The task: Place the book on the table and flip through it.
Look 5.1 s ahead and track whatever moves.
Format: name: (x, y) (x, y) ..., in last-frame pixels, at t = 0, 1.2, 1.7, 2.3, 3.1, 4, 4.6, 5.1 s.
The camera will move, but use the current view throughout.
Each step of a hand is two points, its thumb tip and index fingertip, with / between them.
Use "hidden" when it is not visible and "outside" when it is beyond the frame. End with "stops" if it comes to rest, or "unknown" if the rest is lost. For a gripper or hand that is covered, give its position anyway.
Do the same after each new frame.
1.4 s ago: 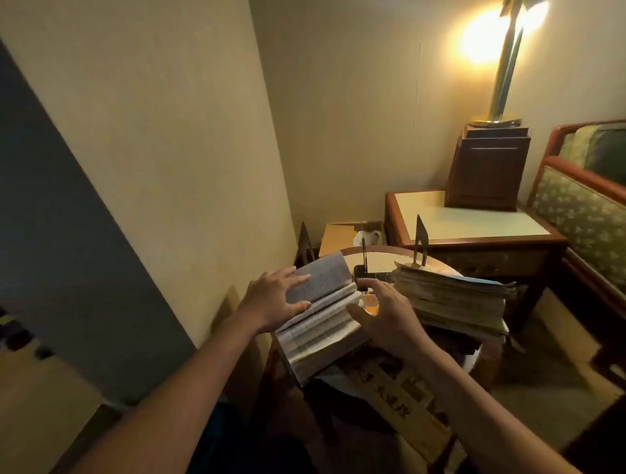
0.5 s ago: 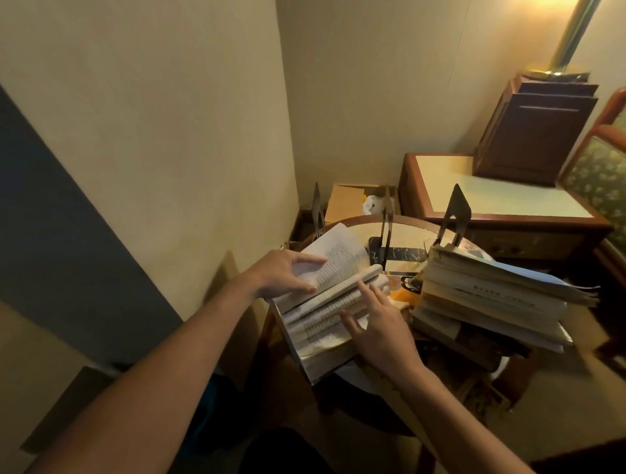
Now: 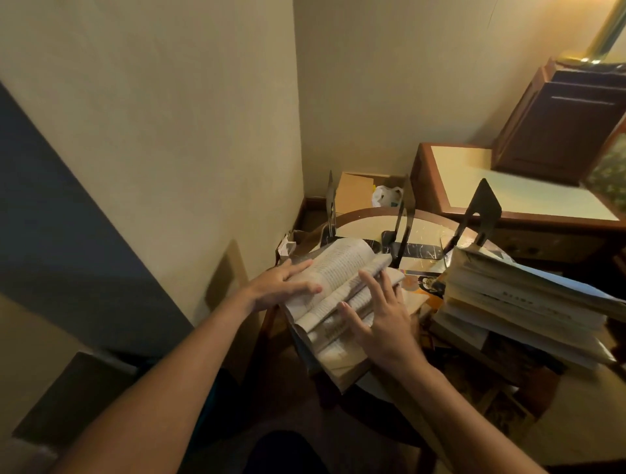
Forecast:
gray paperback book: (341, 299) (328, 293) (337, 310) (331, 309) (329, 307) (335, 315) stops
left hand: (323, 288)/(313, 260) (300, 292)/(286, 250) (309, 329)/(301, 304) (304, 327)/(293, 290) (324, 325)/(288, 281) (309, 310)/(314, 294) (314, 346)/(311, 316) (313, 298)/(308, 277)
right hand: (338, 304)/(357, 269) (326, 304)/(338, 269) (340, 372)/(353, 289) (335, 339)/(356, 280) (332, 310)/(320, 290) (323, 313)/(323, 279) stops

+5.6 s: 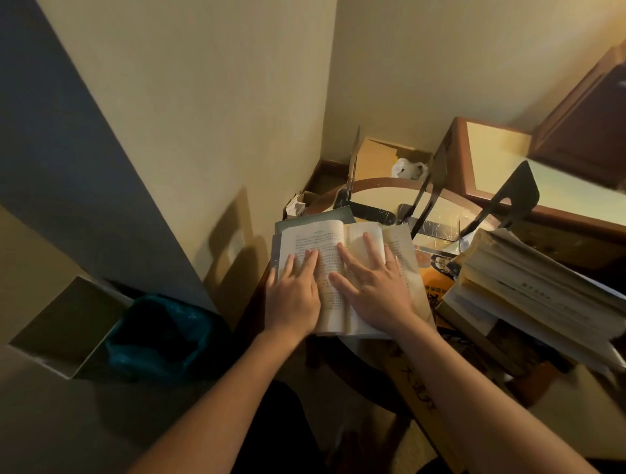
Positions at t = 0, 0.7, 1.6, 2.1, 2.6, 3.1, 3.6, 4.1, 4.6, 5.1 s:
gray paperback book: (344, 280) (343, 280) (342, 272) (348, 266) (344, 269) (344, 274) stops
left hand: (313, 270)/(311, 246) (310, 279)/(309, 252) (319, 281)/(288, 233) (318, 262)/(300, 215) (337, 269)/(292, 232) (319, 275)/(283, 243) (325, 243)/(328, 219) (319, 279)/(318, 250) (318, 292)/(313, 262) (316, 245)/(315, 225)
right hand: (330, 274)/(337, 241) (331, 274)/(337, 241) (339, 277)/(357, 234) (355, 257)/(368, 227) (338, 266)/(329, 240) (330, 268)/(334, 237) (335, 263)/(334, 235) stops

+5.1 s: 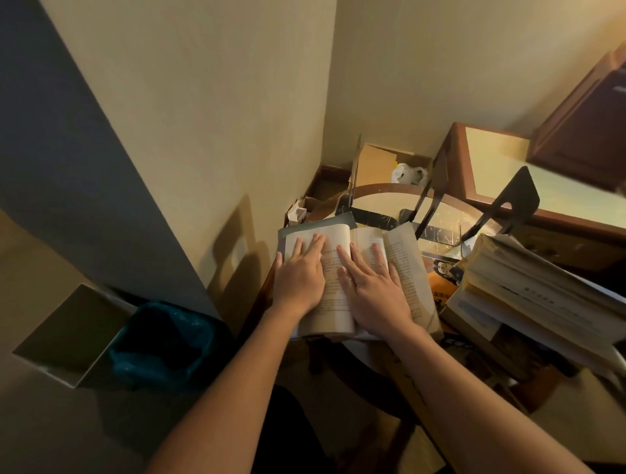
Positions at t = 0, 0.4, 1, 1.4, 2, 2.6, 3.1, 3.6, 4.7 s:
left hand: (319, 252)/(318, 231) (320, 306)/(319, 274) (320, 286)/(302, 260) (318, 288)/(291, 250) (323, 265)/(311, 220) (326, 271)/(289, 233) (306, 274)/(279, 257) (309, 271)/(310, 242) (311, 279)/(311, 256)
right hand: (339, 268)/(341, 241) (338, 269)/(342, 241) (338, 270)/(341, 240) (343, 277)/(368, 239) (366, 266)/(370, 247) (344, 278)/(336, 236) (324, 279)/(323, 247) (333, 279)/(334, 247) (330, 278)/(333, 247)

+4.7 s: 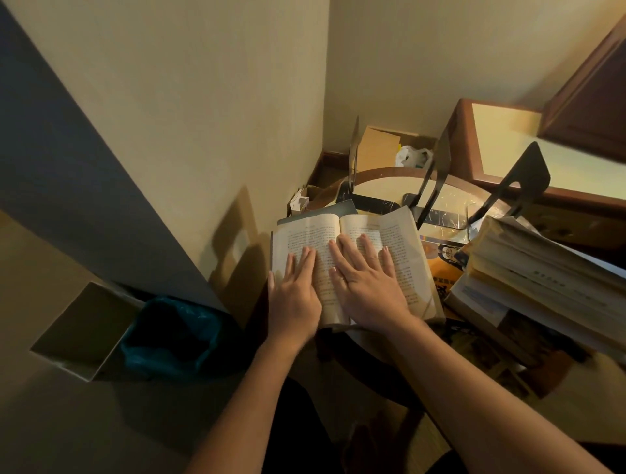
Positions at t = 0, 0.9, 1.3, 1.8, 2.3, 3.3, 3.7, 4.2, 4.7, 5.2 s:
gray paperback book: (344, 270) (345, 270) (345, 269) (345, 269) (345, 270) (345, 270) (343, 271) (341, 286) (339, 295) (366, 289)
left hand: (311, 270)/(310, 246) (319, 291)/(312, 264) (314, 239)/(310, 221) (309, 274)/(308, 252) (309, 287)/(309, 264) (312, 271)/(292, 237) (304, 283)/(289, 245) (299, 302)/(288, 257) (304, 305)/(292, 250) (365, 279)/(357, 277)
right hand: (329, 268)/(332, 236) (330, 268)/(333, 235) (330, 268)/(332, 237) (330, 268)/(333, 235) (330, 269)/(334, 236) (328, 269)/(334, 235) (333, 269)/(333, 238) (385, 310)/(398, 276) (405, 302)/(414, 254) (394, 300)/(419, 234)

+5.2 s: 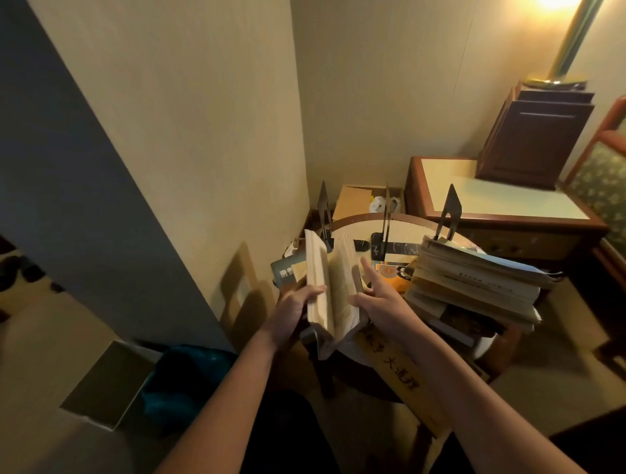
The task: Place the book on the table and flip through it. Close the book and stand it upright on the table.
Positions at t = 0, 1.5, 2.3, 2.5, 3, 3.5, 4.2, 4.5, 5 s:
gray paperback book: (331, 293) (338, 301) (340, 301) (341, 302) (342, 301) (357, 297) (354, 307) (343, 294) (365, 273)
left hand: (326, 284)/(326, 288) (313, 287)/(314, 255) (316, 288)/(317, 256) (318, 289)/(319, 256) (320, 290)/(320, 257) (383, 306)/(351, 258) (334, 302)/(327, 284) (319, 269)/(305, 248) (355, 238)/(344, 216)
right hand: (349, 297)/(361, 252) (385, 331)/(387, 296) (388, 348)/(386, 299) (392, 349)/(388, 298) (386, 346)/(394, 296) (397, 341)/(387, 303) (380, 321)/(386, 271) (377, 308)/(378, 261) (393, 240)/(390, 215)

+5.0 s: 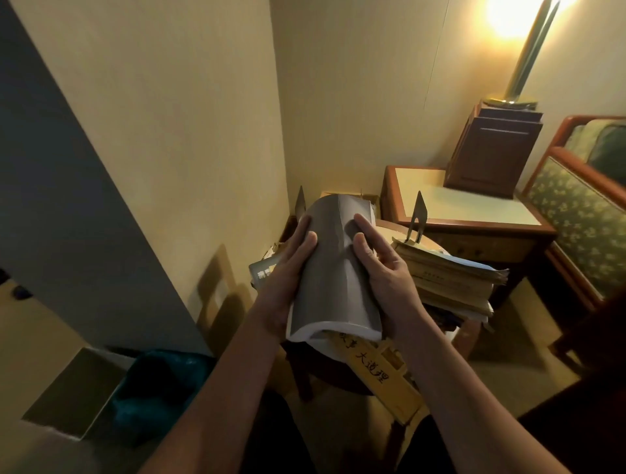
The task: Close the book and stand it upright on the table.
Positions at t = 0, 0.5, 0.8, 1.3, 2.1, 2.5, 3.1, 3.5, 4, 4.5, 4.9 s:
gray paperback book: (335, 269) (351, 283) (344, 268) (350, 259) (338, 267) (317, 231) (311, 199) (317, 215) (321, 214) (324, 210) (331, 193)
left hand: (325, 236)/(316, 217) (336, 246)/(323, 217) (327, 228)/(303, 203) (328, 225)/(308, 192) (339, 205)/(355, 199) (320, 188)/(330, 192) (309, 172)/(309, 170) (311, 191)/(314, 185) (319, 206)/(314, 182) (323, 210)/(316, 187) (354, 202)/(346, 180)
right hand: (359, 238)/(357, 216) (380, 226)/(377, 207) (377, 226)/(367, 208) (391, 223)/(382, 202) (360, 220)/(348, 199) (340, 206)/(337, 190) (317, 266)/(325, 250) (317, 267)/(328, 254) (317, 267)/(328, 255) (315, 262)/(327, 244) (349, 231)/(362, 198)

